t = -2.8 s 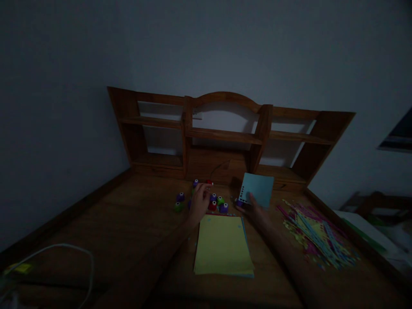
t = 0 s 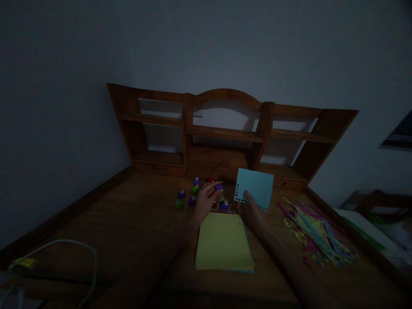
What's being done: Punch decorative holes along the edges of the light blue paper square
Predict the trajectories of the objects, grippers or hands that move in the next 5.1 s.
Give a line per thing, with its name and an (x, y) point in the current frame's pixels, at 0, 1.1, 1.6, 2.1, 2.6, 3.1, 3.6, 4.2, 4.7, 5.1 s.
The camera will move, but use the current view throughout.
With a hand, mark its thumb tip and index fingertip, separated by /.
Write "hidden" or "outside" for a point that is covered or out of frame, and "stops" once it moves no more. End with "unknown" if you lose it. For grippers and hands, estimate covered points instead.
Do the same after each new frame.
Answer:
light blue paper square: (254, 188) hidden (246, 191) (244, 192) (241, 193) stops
purple craft punch: (219, 187) (222, 194) (226, 199) stops
left hand: (222, 190)/(222, 183) (225, 194)/(227, 188) (232, 211)/(229, 197) (232, 205)/(230, 196) (228, 199)/(227, 196) (228, 200)/(229, 199) stops

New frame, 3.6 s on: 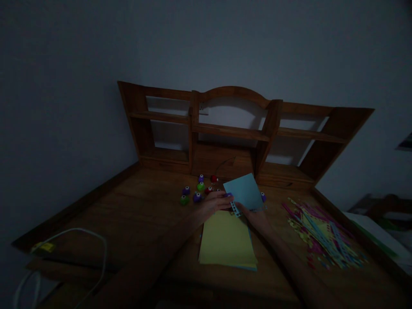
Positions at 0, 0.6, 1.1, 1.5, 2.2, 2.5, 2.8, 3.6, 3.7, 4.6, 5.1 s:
purple craft punch: (229, 196) (228, 196) (229, 196) (229, 196) (227, 196) (225, 194) (225, 194) (226, 191) (225, 188) (224, 188) (227, 191)
left hand: (232, 199)/(234, 197) (233, 199)/(234, 197) (233, 199)/(234, 197) (232, 199)/(233, 198) (233, 198)/(233, 199) (232, 196)/(232, 195) (232, 196)/(232, 194) (232, 194)/(232, 190) (229, 191)/(230, 188) (228, 190)/(228, 187) (232, 196)/(232, 189)
right hand: (239, 203)/(241, 194) (238, 203)/(240, 194) (238, 203)/(240, 194) (238, 204)/(239, 196) (237, 204)/(239, 194) (237, 204)/(238, 193) (237, 203)/(237, 195) (241, 200)/(239, 196) (243, 199)/(242, 193) (242, 199)/(241, 196) (244, 198)/(242, 203)

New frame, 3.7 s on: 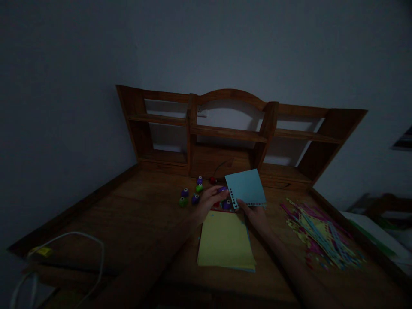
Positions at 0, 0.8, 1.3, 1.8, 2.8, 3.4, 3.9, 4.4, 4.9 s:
light blue paper square: (246, 188) (246, 188) (247, 188) (245, 192) (244, 193) stops
left hand: (227, 192)/(228, 189) (226, 191)/(226, 189) (231, 198)/(230, 191) (233, 205)/(230, 194) (233, 206)/(230, 195) (232, 201)/(229, 189) (228, 195)/(229, 193) stops
right hand: (241, 200)/(240, 194) (240, 201)/(239, 198) (242, 199)/(241, 204) (245, 200)/(241, 199) (244, 203)/(240, 199) (241, 205)/(238, 202) (238, 204)/(238, 199) (238, 204)/(238, 199) (237, 205)/(237, 203)

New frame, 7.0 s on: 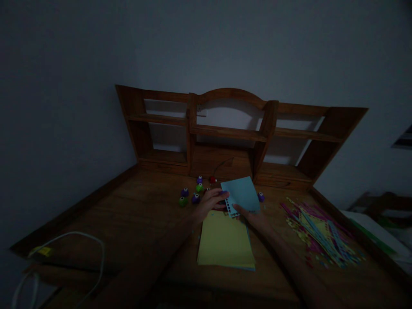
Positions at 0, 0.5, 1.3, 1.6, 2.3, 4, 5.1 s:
light blue paper square: (241, 195) (241, 195) (240, 196) (240, 195) (243, 187) hidden (249, 186)
purple craft punch: (225, 194) (225, 195) (224, 194) (223, 194) (222, 190) (219, 192) (230, 215)
left hand: (229, 194)/(229, 194) (229, 194)/(228, 194) (229, 195)/(228, 194) (228, 194)/(227, 194) (228, 192)/(228, 190) (219, 183)/(222, 197) (236, 222)/(240, 215)

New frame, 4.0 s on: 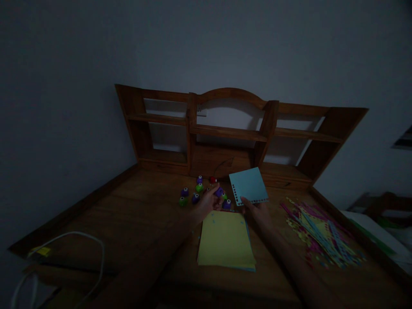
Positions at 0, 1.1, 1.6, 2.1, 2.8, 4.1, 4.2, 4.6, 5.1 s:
purple craft punch: (219, 192) (230, 215) (231, 216) (231, 216) (231, 215) (229, 214) (229, 214) (229, 214) (231, 217)
left hand: (219, 183)/(222, 197) (236, 222)/(240, 215) (236, 224)/(239, 215) (237, 225)/(238, 214) (237, 222)/(237, 216) (239, 217)/(239, 217) (239, 217)/(239, 217) (239, 217)/(238, 218) (215, 183)/(216, 188)

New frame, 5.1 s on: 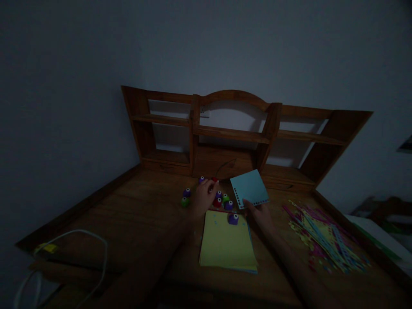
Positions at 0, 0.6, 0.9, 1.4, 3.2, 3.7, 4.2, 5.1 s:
light blue paper square: (249, 188) (249, 188) (249, 189) (249, 189) (247, 193) (244, 195) (241, 196) (241, 194)
red craft punch: (210, 193) (210, 193) (210, 193) (210, 193) (225, 193) stops
left hand: (217, 185)/(218, 189) (207, 196)/(213, 189) (209, 196)/(212, 189) (211, 197)/(212, 191) (230, 202)/(229, 191) (231, 204)/(231, 195) (231, 204)/(231, 192) (226, 194)/(229, 192)

